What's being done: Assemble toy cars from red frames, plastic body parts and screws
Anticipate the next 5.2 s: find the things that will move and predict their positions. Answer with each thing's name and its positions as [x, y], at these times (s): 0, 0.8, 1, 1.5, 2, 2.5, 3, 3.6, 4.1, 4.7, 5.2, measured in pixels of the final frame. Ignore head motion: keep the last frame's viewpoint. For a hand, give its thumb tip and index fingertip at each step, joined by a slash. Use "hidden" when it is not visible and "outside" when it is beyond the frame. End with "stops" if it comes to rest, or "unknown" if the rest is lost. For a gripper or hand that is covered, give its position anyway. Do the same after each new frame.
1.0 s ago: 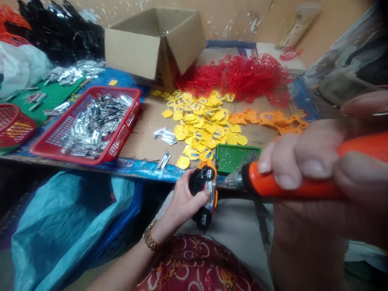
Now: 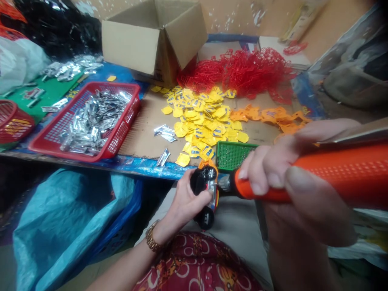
orange electric screwdriver: [315, 172] [338, 171] [332, 162] [336, 120] [326, 105] [326, 103] [329, 101] [327, 114] hidden hidden hidden
black, red and orange toy car: [206, 196] [202, 194] [202, 193] [193, 195] [190, 188] [192, 187] [194, 189] [194, 181] [197, 187] [200, 187] hidden
left hand: [213, 190]/[205, 173] [206, 189]/[203, 174] [206, 193]/[203, 174] [194, 197]/[197, 175] [191, 188]/[197, 170] [195, 185]/[202, 175] [198, 190]/[205, 176] [196, 185]/[196, 167] [200, 189]/[192, 161] [205, 191]/[190, 159] unknown
right hand: [275, 163]/[303, 172] [335, 164]/[360, 184] [306, 151]/[330, 174] [272, 129]/[286, 118] [254, 124]/[268, 117] [248, 123]/[262, 116] [245, 124]/[259, 118] [266, 120]/[280, 110] unknown

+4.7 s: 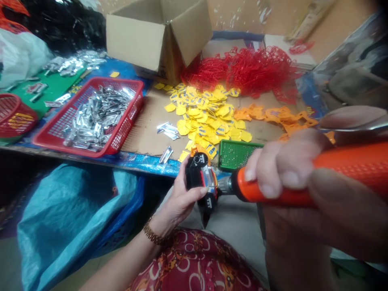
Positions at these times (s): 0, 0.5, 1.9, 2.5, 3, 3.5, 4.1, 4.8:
orange electric screwdriver: [315, 176] [318, 177] [315, 167] [313, 169] [313, 168] [315, 182] [322, 185] [321, 175]

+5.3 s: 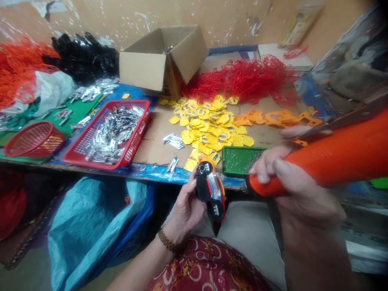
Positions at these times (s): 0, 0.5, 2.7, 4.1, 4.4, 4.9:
orange electric screwdriver: [324, 162] hidden [318, 46] stops
black, red and orange toy car: [210, 192] [209, 196] [232, 207] [155, 192] [155, 192] [161, 193]
silver plastic trim piece: hidden hidden hidden [175, 141] [173, 144] [174, 165]
left hand: [198, 181]/[202, 167] [213, 197]/[206, 169] [243, 243]/[230, 180] [151, 184]/[161, 176] [152, 184]/[161, 175] [155, 194]/[164, 179]

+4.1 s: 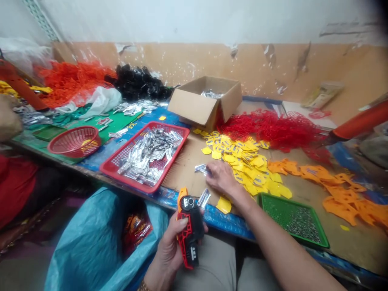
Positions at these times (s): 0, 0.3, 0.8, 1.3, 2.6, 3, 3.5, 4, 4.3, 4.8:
black, red and orange toy car: [189, 229] [190, 229] [201, 234] [212, 244] [219, 232] [203, 232] [177, 222] [179, 218] [180, 219] [183, 218]
silver plastic trim piece: [204, 170] [208, 175] [219, 204] [234, 215] [237, 225] [235, 204] [217, 188] stops
left hand: [189, 219]/[195, 209] [190, 219]/[195, 208] [199, 236]/[203, 215] [211, 253]/[225, 222] [229, 229]/[219, 213] [207, 226]/[199, 209] [178, 214]/[178, 205] [179, 211]/[177, 195] [179, 213]/[178, 198] [182, 215]/[181, 197]
right hand: [209, 174]/[207, 172] [210, 179]/[209, 176] [218, 206]/[214, 200] [226, 219]/[227, 219] [239, 228]/[243, 227] [239, 206]/[241, 206] [220, 189]/[220, 189] [214, 170]/[212, 168] [206, 169]/[202, 167] [190, 155]/[185, 150]

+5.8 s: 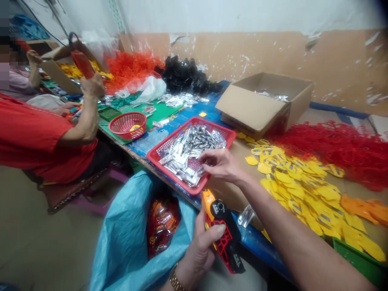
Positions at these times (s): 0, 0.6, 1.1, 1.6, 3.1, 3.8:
black, red and orange toy car: [222, 230] [245, 254] [264, 264] [271, 271] [263, 244] [273, 254]
silver plastic trim piece: [201, 166] [254, 211] [278, 234] [284, 237] [277, 254] [279, 257]
left hand: [222, 229]/[218, 204] [263, 282]/[244, 216] [284, 289]/[258, 221] [290, 285]/[270, 235] [281, 257]/[250, 213] [281, 250]/[271, 240]
right hand: [206, 168]/[202, 168] [261, 209]/[266, 206] [275, 239]/[276, 231] [290, 243]/[283, 233] [289, 278]/[288, 280] [288, 287]/[292, 279]

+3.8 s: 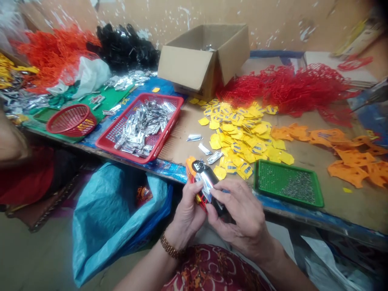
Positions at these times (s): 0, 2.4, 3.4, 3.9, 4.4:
black, red and orange toy car: [204, 186] hidden [225, 197] stops
silver plastic trim piece: [206, 186] hidden [224, 198] stops
right hand: [212, 202]/[211, 196] outside [350, 132]/[351, 128] [319, 138]/[331, 135] [313, 140]/[329, 134]

